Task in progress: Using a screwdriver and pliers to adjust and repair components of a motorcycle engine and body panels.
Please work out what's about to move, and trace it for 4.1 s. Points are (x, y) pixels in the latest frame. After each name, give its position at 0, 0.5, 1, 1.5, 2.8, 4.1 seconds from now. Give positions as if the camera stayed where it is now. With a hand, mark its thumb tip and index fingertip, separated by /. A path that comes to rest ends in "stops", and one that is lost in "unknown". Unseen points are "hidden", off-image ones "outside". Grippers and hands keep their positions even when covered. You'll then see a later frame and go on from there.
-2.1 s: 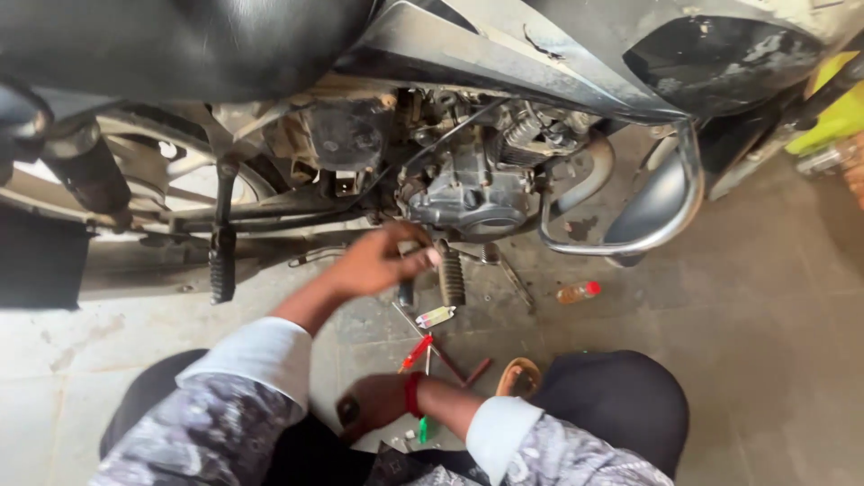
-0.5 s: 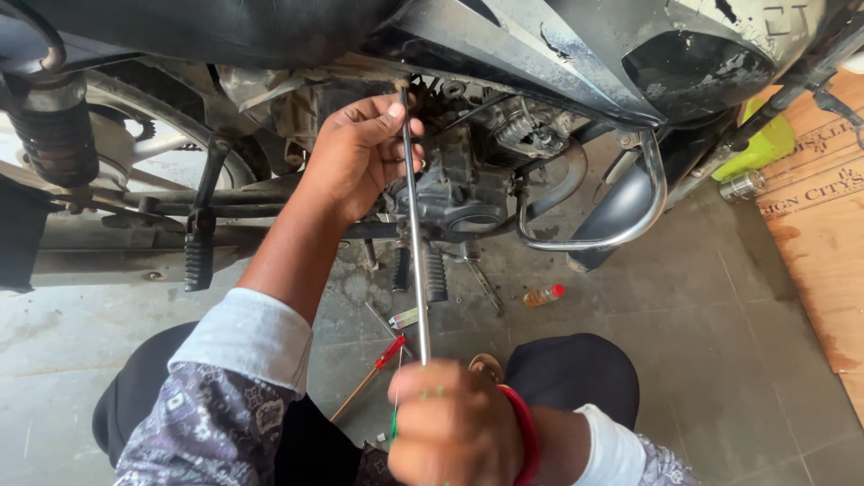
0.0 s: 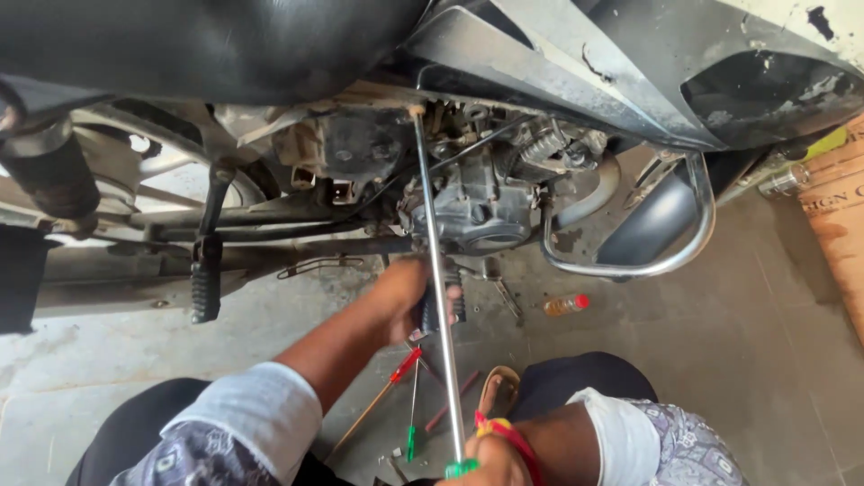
long screwdriver with green handle: (439, 356) (442, 345) (444, 338) (440, 340) (379, 370) (373, 354)
left hand: (439, 267)/(448, 274) (427, 278)/(447, 273) (427, 279)/(449, 274) (441, 284)/(451, 281) (366, 228)/(370, 195) (403, 480)/(379, 458)

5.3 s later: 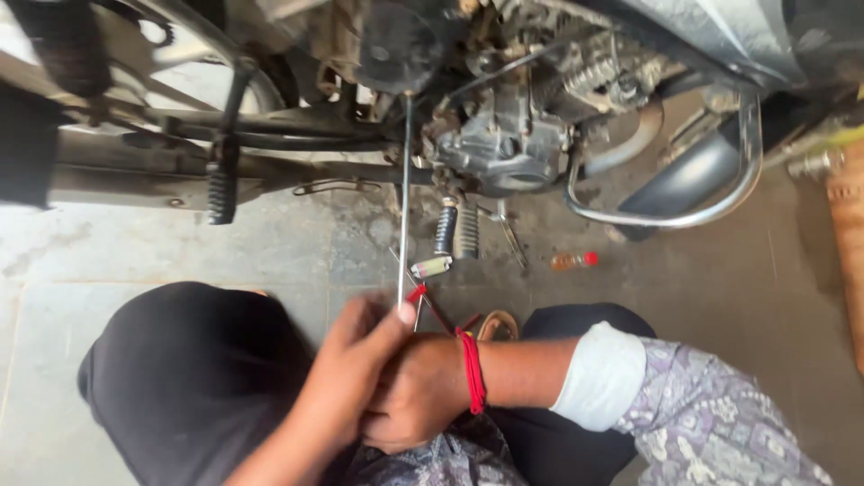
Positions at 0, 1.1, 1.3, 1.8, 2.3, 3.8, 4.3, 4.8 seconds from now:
long screwdriver with green handle: (404, 250) (354, 262) (351, 262) (335, 255) (344, 245) (327, 321) (269, 293) (226, 256)
left hand: (407, 306)/(405, 300) (358, 126)/(361, 85) (360, 125)/(364, 85) (316, 252)/(319, 253) (387, 369)/(321, 323) (322, 217)/(333, 215) (247, 61)/(277, 34) (240, 11)/outside
right hand: (389, 431)/(400, 415) (316, 451)/(352, 425) (311, 452)/(346, 426) (282, 445)/(299, 416) (334, 417)/(329, 393) outside/(329, 466) outside outside

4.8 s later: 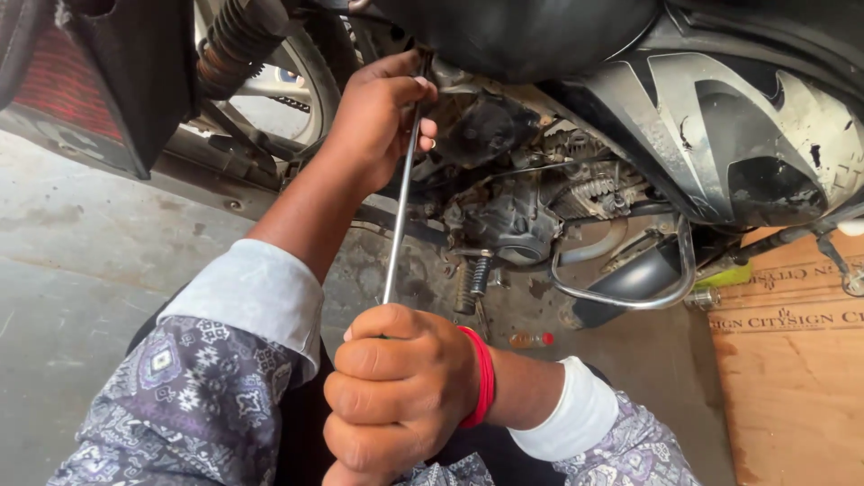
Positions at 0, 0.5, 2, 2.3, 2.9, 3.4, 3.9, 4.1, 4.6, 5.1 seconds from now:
long screwdriver with green handle: (397, 243) (394, 221) (569, 54) (562, 129) (473, 181) (589, 73) (588, 136) (520, 140) (500, 133) (488, 171)
right hand: (317, 479)/(337, 421) (320, 438)/(299, 434) (313, 381)/(296, 376) (311, 414)/(323, 392) (337, 444)/(314, 421) (340, 433)/(333, 404) (331, 411)/(340, 393) (314, 407)/(322, 393) (338, 415)/(344, 407) (305, 449)/(325, 421)

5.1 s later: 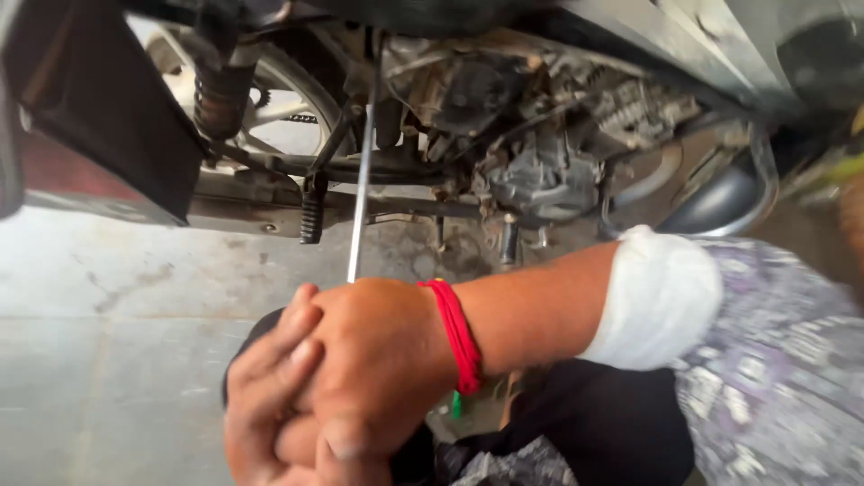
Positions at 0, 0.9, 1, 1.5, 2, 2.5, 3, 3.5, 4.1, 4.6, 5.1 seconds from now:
long screwdriver with green handle: (360, 209) (386, 234) (395, 238) (437, 363) (395, 360) (363, 363) stops
left hand: (331, 438)/(300, 358) (372, 345)/(348, 292) (365, 341)/(363, 295) (466, 395)/(442, 387) (465, 355)/(441, 294) (440, 324)/(411, 286) (438, 326)/(411, 286) (437, 315)/(407, 279) (478, 295)/(468, 274) unknown
right hand: (326, 467)/(342, 439) (428, 333)/(393, 337) (435, 342)/(399, 342) (410, 368)/(401, 382) (400, 383)/(401, 373) (460, 351)/(456, 363) (454, 382)/(462, 382) (414, 368)/(415, 366) (517, 441)/(513, 432) outside outside

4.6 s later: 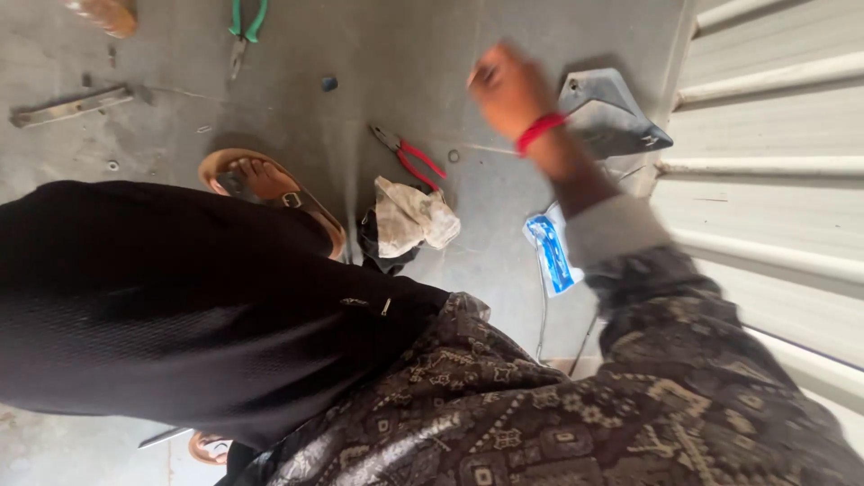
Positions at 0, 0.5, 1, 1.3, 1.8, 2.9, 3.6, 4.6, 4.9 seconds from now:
long screwdriver with green handle: (175, 433) (175, 433) (175, 433) (232, 415) (218, 419) outside hidden outside outside
red-handled pliers: (409, 155) (399, 173) (329, 63) (125, 265) (76, 203) (130, 19) (145, 55) (98, 138) (98, 144)
right hand: (470, 82)/(481, 74) (408, 180)/(405, 162) (353, 63)/(338, 71) (157, 208)/(131, 160) (137, 202)/(98, 100) (185, 88)/(201, 77) (183, 83)/(156, 10) (151, 144)/(106, 90) (147, 149)/(101, 95)

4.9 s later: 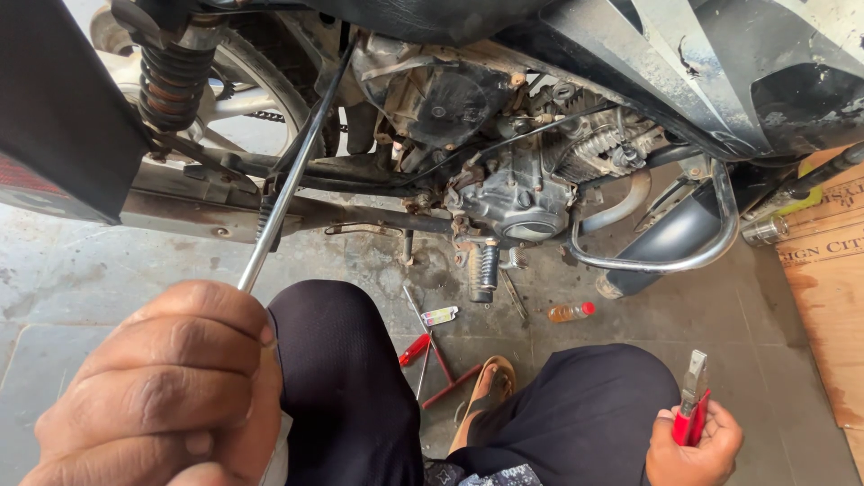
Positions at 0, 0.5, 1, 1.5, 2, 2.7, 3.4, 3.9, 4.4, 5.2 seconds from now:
long screwdriver with green handle: (266, 243) (263, 239) (290, 265) (285, 303) (296, 304) (308, 297) (318, 300) (317, 280) (327, 286) (352, 258)
red-handled pliers: (691, 405) (687, 401) (667, 398) outside outside outside outside outside outside (432, 411)
left hand: (268, 436)/(189, 435) (247, 442)/(180, 437) (306, 444)/(259, 430) (347, 304)/(316, 320) (379, 303)/(326, 328) (383, 294)/(332, 324) (375, 296)/(337, 320) (383, 293)/(337, 316) (382, 292)/(340, 315) (395, 286)/(368, 301)
right hand: (666, 409)/(707, 407) (663, 408)/(704, 404) (653, 400)/(685, 389) outside/(437, 464) outside outside outside outside outside (367, 322)/(377, 299)

